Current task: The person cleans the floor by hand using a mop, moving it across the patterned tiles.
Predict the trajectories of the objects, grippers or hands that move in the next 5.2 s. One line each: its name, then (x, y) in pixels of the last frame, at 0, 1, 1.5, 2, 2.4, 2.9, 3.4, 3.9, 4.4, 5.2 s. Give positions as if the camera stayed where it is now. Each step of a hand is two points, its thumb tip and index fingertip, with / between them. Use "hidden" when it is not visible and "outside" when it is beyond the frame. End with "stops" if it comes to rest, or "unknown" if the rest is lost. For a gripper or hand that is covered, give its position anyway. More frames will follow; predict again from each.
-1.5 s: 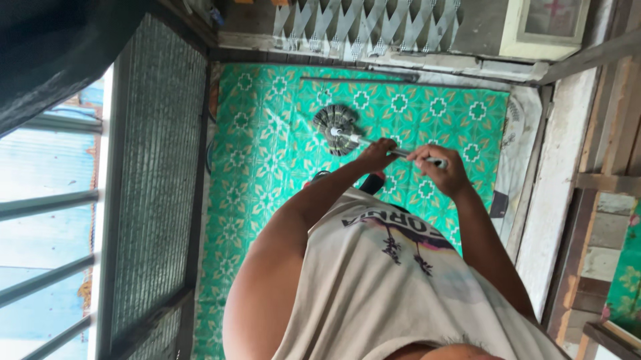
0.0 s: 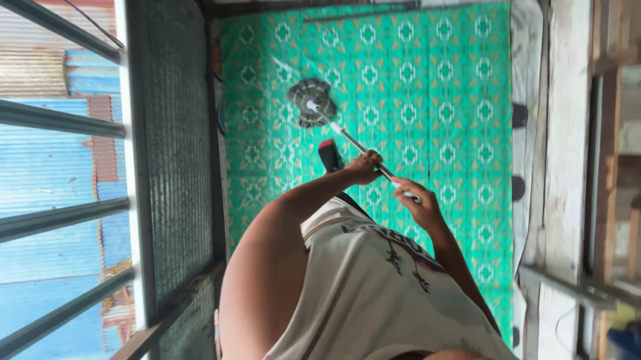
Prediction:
spin mop with round grey head: (333, 126) (357, 105) (375, 101) (367, 124) (373, 149) (373, 192) (378, 218) (384, 260) (413, 344) (407, 322)
left hand: (385, 176)/(383, 161) (382, 166)/(381, 142) (366, 152)/(362, 145) (368, 165)/(366, 161) (366, 194)/(366, 190) (365, 231)/(365, 225) (344, 275)/(348, 269) (374, 303)/(376, 297) outside outside
right hand: (399, 197)/(398, 195) (398, 192)/(393, 179) (418, 171)/(409, 160) (425, 187)/(422, 186) (436, 224)/(434, 202) (430, 258)/(431, 240) (422, 299)/(426, 279) (429, 340)/(434, 319) outside outside

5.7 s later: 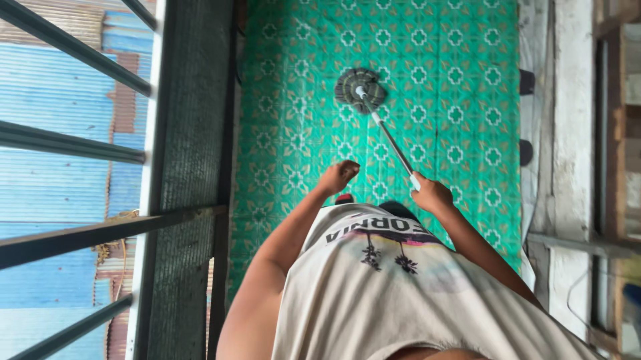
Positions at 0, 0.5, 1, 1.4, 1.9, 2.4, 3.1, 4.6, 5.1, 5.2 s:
spin mop with round grey head: (375, 116) (375, 62) outside outside outside outside outside (359, 1) (333, 84) (330, 88)
left hand: (357, 172)/(358, 167) (344, 134)/(344, 133) (373, 65)/(374, 65) (402, 31)/(402, 33) outside outside outside (410, 34)/(399, 26) (379, 101)/(369, 92) (373, 108)/(363, 97)
right hand: (414, 194)/(415, 171) (411, 142)/(412, 121) (416, 73)/(416, 53) (457, 45)/(456, 35) outside outside outside (436, 1)/outside (395, 73)/(395, 66) (391, 92)/(388, 85)

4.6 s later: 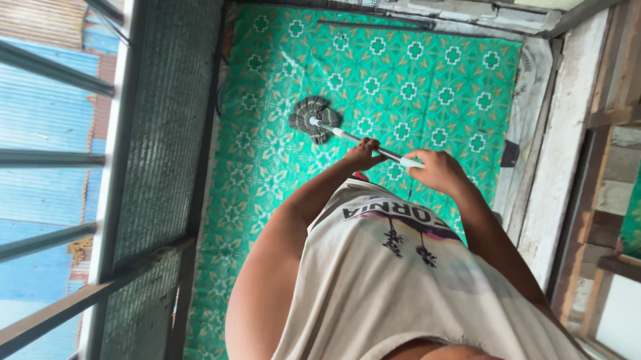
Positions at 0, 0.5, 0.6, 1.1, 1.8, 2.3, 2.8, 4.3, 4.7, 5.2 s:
spin mop with round grey head: (337, 131) (300, 220) (296, 225) (295, 258) (374, 350) outside (384, 293) (394, 146) (391, 161) (383, 208)
left hand: (388, 160)/(379, 143) (349, 227)/(340, 211) (341, 236)/(334, 218) (339, 291)/(333, 264) outside outside (360, 341)/(362, 326) (350, 197)/(352, 192) (349, 212)/(351, 206) (341, 264)/(344, 259)
right hand: (408, 172)/(407, 159) (357, 250)/(359, 236) (350, 268)/(350, 254) (343, 339)/(343, 316) outside outside outside (424, 217)/(425, 195) (419, 235)/(422, 212) (401, 293)/(409, 271)

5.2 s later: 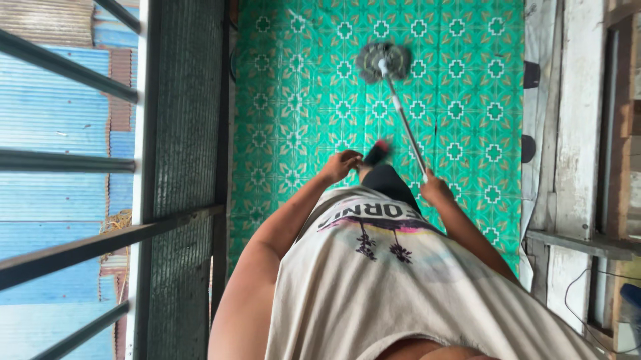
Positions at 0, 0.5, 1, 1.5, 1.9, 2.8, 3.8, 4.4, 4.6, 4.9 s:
spin mop with round grey head: (395, 101) (398, 172) (423, 252) (416, 237) (402, 175) (391, 73) outside outside outside outside
left hand: (359, 156)/(361, 156) (384, 210)/(386, 208) (450, 304)/(450, 303) (445, 284)/(444, 282) (412, 222)/(415, 220) (370, 129)/(371, 130) outside outside outside outside
right hand: (422, 183)/(428, 163) (431, 256)/(435, 234) (454, 355)/(462, 333) (448, 338)/(455, 318) (436, 262)/(441, 244) (427, 144)/(430, 129) outside outside outside outside

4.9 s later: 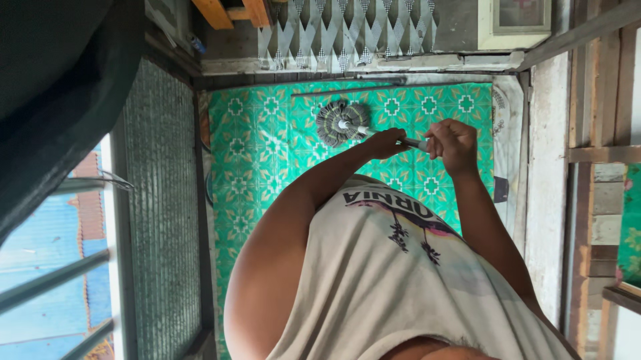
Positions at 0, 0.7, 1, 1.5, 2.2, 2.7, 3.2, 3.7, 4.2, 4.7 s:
spin mop with round grey head: (362, 130) (350, 197) (344, 243) (327, 326) outside outside outside (315, 344) (314, 306) (317, 245)
left hand: (408, 149)/(403, 142) (396, 219)/(391, 204) (393, 258)/(389, 242) (377, 332)/(374, 312) outside outside outside outside/(356, 357) (356, 328)/(357, 305) (362, 242)/(358, 228)
right hand: (437, 125)/(430, 136) (403, 246)/(405, 256) (409, 296)/(408, 304) outside outside outside outside outside outside (378, 270)/(374, 272)

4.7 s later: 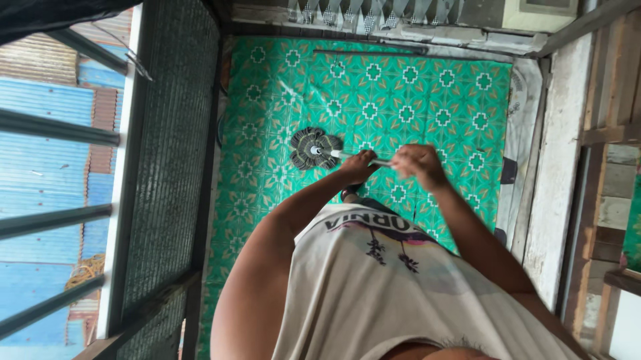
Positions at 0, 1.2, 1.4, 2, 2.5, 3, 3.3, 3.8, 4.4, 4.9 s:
spin mop with round grey head: (335, 153) (350, 143) (316, 191) (314, 253) (338, 287) (355, 305) (359, 306) (353, 261) (350, 152) (354, 99)
left hand: (380, 168)/(376, 156) (396, 151)/(390, 139) (381, 177)/(374, 165) (353, 248)/(350, 234) (379, 322)/(380, 307) outside/(390, 344) (389, 349)/(403, 328) (379, 275)/(382, 263) (369, 196)/(373, 176) (373, 145)/(379, 125)
right hand: (401, 155)/(396, 163) (416, 112)/(418, 128) (396, 136)/(400, 151) (357, 274)/(362, 287) outside outside outside (388, 324)/(392, 339) (355, 218)/(366, 225) (368, 146)/(373, 146)

